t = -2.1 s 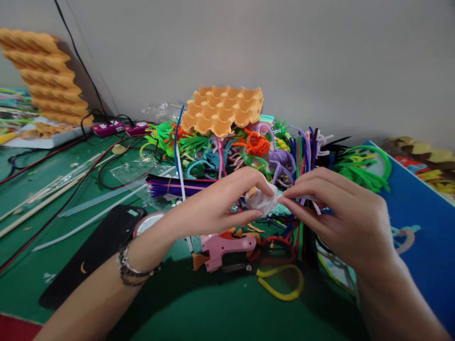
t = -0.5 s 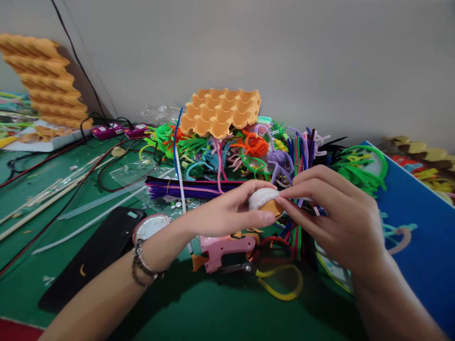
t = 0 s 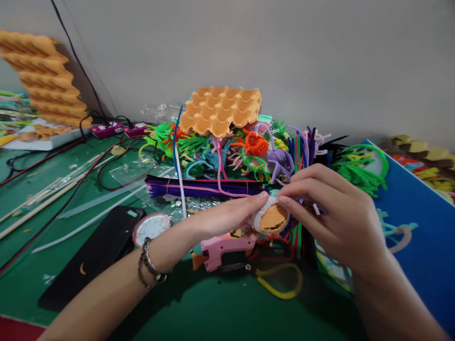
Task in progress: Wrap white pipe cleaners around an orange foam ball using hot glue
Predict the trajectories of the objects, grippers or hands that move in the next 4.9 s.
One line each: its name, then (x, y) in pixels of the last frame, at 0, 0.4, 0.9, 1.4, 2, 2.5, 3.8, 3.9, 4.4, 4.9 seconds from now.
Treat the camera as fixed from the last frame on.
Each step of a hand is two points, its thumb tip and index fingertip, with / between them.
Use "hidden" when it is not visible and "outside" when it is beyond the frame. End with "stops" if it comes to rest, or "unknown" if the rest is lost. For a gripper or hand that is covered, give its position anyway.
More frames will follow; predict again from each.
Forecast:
orange foam ball wrapped in white: (271, 216) (267, 211) (265, 204) (262, 199) (264, 204) (263, 210) (264, 210) (264, 209) (266, 202) (268, 201)
white pipe cleaners: (276, 199) (280, 199) (278, 201) (281, 205) (284, 197) (283, 198) (286, 198) (285, 198) (279, 202) (284, 205)
left hand: (271, 190)/(278, 226) (266, 206)/(278, 203) (271, 214)/(279, 196) (260, 215)/(274, 189) (253, 183)/(258, 157) (256, 181)/(257, 185) (250, 177)/(256, 182) (252, 175)/(261, 181) (270, 202)/(281, 199) (275, 216)/(286, 199)
right hand: (282, 197)/(281, 205) (281, 199)/(280, 201) (280, 201)/(283, 211) (287, 202)/(294, 210) (289, 198)/(292, 206) (289, 199)/(293, 207) (288, 198)/(293, 207) (288, 199)/(292, 206) (284, 204)/(288, 215) (285, 206)/(292, 218)

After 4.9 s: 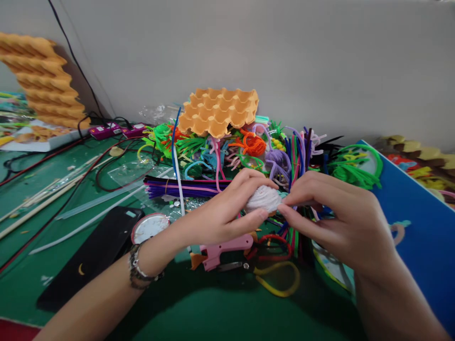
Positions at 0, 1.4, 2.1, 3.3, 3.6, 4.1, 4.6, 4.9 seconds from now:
orange foam ball wrapped in white: (264, 200) (263, 196) (261, 202) (262, 198) (261, 198) (260, 196) (263, 195) (260, 191)
white pipe cleaners: (279, 203) hidden hidden (280, 200) (281, 200) (273, 200) (284, 196) (293, 193)
left hand: (270, 214)/(282, 197) (257, 201)/(266, 159) (257, 203)/(274, 198) (251, 214)/(280, 190) (251, 213)/(282, 188) (253, 210)/(276, 183) (254, 208)/(278, 181) (253, 206)/(275, 180)
right hand: (280, 204)/(287, 216) (260, 211)/(266, 180) (262, 219)/(268, 187) (283, 199)/(282, 205) (281, 198)/(277, 196) (277, 201)/(269, 202) (283, 200)/(287, 177) (311, 185)/(318, 174)

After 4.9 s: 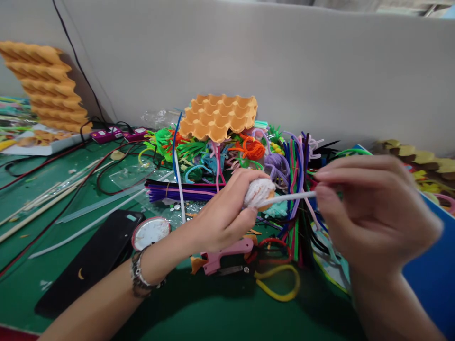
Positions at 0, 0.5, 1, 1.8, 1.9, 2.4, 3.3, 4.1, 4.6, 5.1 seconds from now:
orange foam ball wrapped in white: (259, 194) (250, 182) (249, 180) (247, 179) (247, 179) (246, 179) (250, 183) (262, 199) (253, 226) (234, 228)
white pipe cleaners: (291, 197) (291, 129) (293, 131) (286, 123) (283, 127) (283, 123) (291, 148) (293, 168) (374, 155) outside
left hand: (253, 209)/(274, 184) (244, 188)/(253, 169) (246, 179)/(253, 168) (246, 178)/(253, 162) (245, 177)/(253, 163) (244, 175)/(250, 163) (242, 173)/(258, 175) (264, 195)/(271, 191) (254, 237)/(262, 219) (239, 237)/(242, 223)
right hand: (309, 189)/(315, 178) (307, 191)/(320, 182) (312, 183)/(300, 192) (291, 196)/(289, 180) (288, 195)/(287, 179) (280, 195)/(283, 191) (286, 183)/(278, 180) (286, 178)/(269, 186) (275, 211)/(272, 216) (235, 299)/(230, 297)

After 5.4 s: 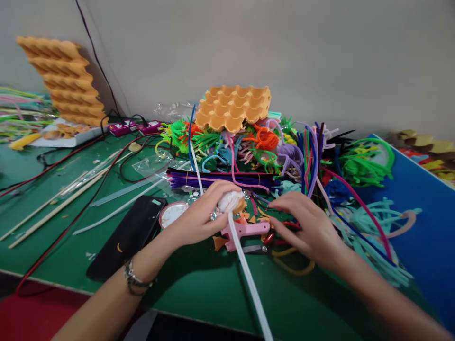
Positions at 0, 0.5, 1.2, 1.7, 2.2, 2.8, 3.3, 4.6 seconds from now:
orange foam ball wrapped in white: (231, 202) (204, 192) (217, 204) (212, 191) (229, 197) (230, 201) stops
white pipe cleaners: (249, 277) (210, 273) (284, 256) (259, 243) (275, 265) (283, 261) (286, 262) (271, 269)
pink hot glue gun: (243, 231) (231, 227) (255, 216) (292, 198) (301, 220) (299, 221) (299, 223) (301, 216)
left hand: (228, 211)/(242, 193) (203, 200)/(213, 182) (218, 202)/(221, 206) (212, 192)/(217, 189) (229, 208)/(236, 188) (231, 212)/(234, 192) stops
right hand: (271, 222)/(265, 217) (252, 226)/(240, 222) (270, 218)/(259, 211) (288, 206)/(287, 201) (282, 233)/(283, 230) (279, 235)/(280, 236) (278, 237)/(278, 238) (281, 229)/(278, 236)

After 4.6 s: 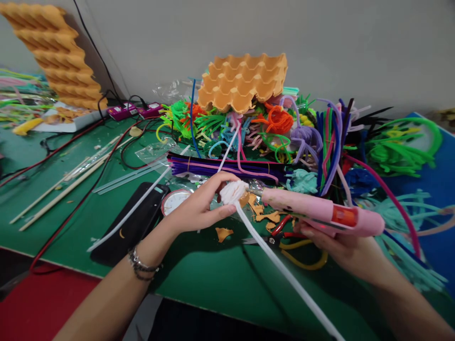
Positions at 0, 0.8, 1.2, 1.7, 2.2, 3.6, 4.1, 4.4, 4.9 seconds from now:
white pipe cleaners: (282, 269) (258, 278) (257, 279) (249, 277) (238, 274) (208, 272) (222, 275) (188, 267) (191, 267)
pink hot glue gun: (321, 211) (324, 210) (324, 209) (327, 208) (332, 209) (328, 213) (331, 208) (324, 209) (320, 211)
left hand: (237, 207)/(240, 183) (236, 212)/(242, 187) (236, 210)/(240, 187) (233, 208)/(236, 184) (231, 208)/(233, 179) (226, 205)/(232, 176) (233, 211)/(237, 182) (232, 204)/(233, 178) (231, 200)/(234, 177)
right hand: (296, 226)/(290, 231) (299, 226)/(302, 237) (297, 227)/(309, 245) (301, 225)/(312, 243) (302, 228)/(306, 236) (300, 229)/(311, 246) (301, 226)/(314, 242) (303, 227)/(308, 241) (298, 230)/(275, 210)

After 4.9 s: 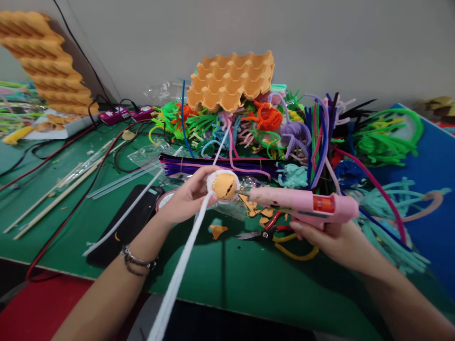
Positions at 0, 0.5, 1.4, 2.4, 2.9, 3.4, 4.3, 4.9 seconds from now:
orange foam ball wrapped in white: (223, 185) (223, 186) (201, 174) (142, 165) (118, 155) (176, 147) (280, 132) (278, 150)
white pipe cleaners: (183, 262) (179, 263) (124, 254) outside outside (103, 146) (327, 136) (315, 143)
pink hot glue gun: (304, 202) (303, 206) (313, 199) (236, 198) (243, 198) (255, 202) stops
left hand: (220, 197)/(224, 174) (224, 201)/(232, 174) (198, 189)/(210, 165) (112, 166)/(164, 153) (77, 157)/(142, 142) unknown
right hand: (284, 222)/(263, 204) (283, 226)/(265, 213) (286, 219)/(274, 212) (235, 207)/(235, 201) (250, 212)/(248, 201) (306, 210)/(291, 207) (340, 130)/(348, 135) (326, 134)/(329, 140)

